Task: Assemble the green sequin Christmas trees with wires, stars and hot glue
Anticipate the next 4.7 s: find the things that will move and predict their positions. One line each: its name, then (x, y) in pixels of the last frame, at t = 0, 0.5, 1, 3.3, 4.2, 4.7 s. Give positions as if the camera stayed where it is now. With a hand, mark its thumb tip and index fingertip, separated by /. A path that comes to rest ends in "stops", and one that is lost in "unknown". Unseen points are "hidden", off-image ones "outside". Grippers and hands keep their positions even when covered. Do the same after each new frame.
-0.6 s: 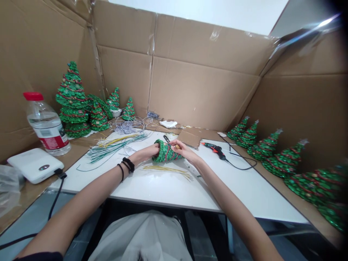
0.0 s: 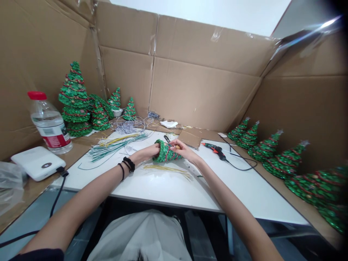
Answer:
thin gold wire strands: (177, 147) (177, 146) (178, 147) (195, 142) (193, 145) (191, 147)
left hand: (166, 153)/(168, 153) (166, 152)/(167, 151) (167, 151)/(167, 153) (157, 152)/(165, 154) (164, 149)/(168, 151) (163, 144)/(166, 149)
right hand: (171, 148)/(169, 145) (171, 147)/(169, 145) (172, 147)/(169, 146) (184, 142)/(181, 153) (181, 142)/(179, 152) (179, 144)/(177, 153)

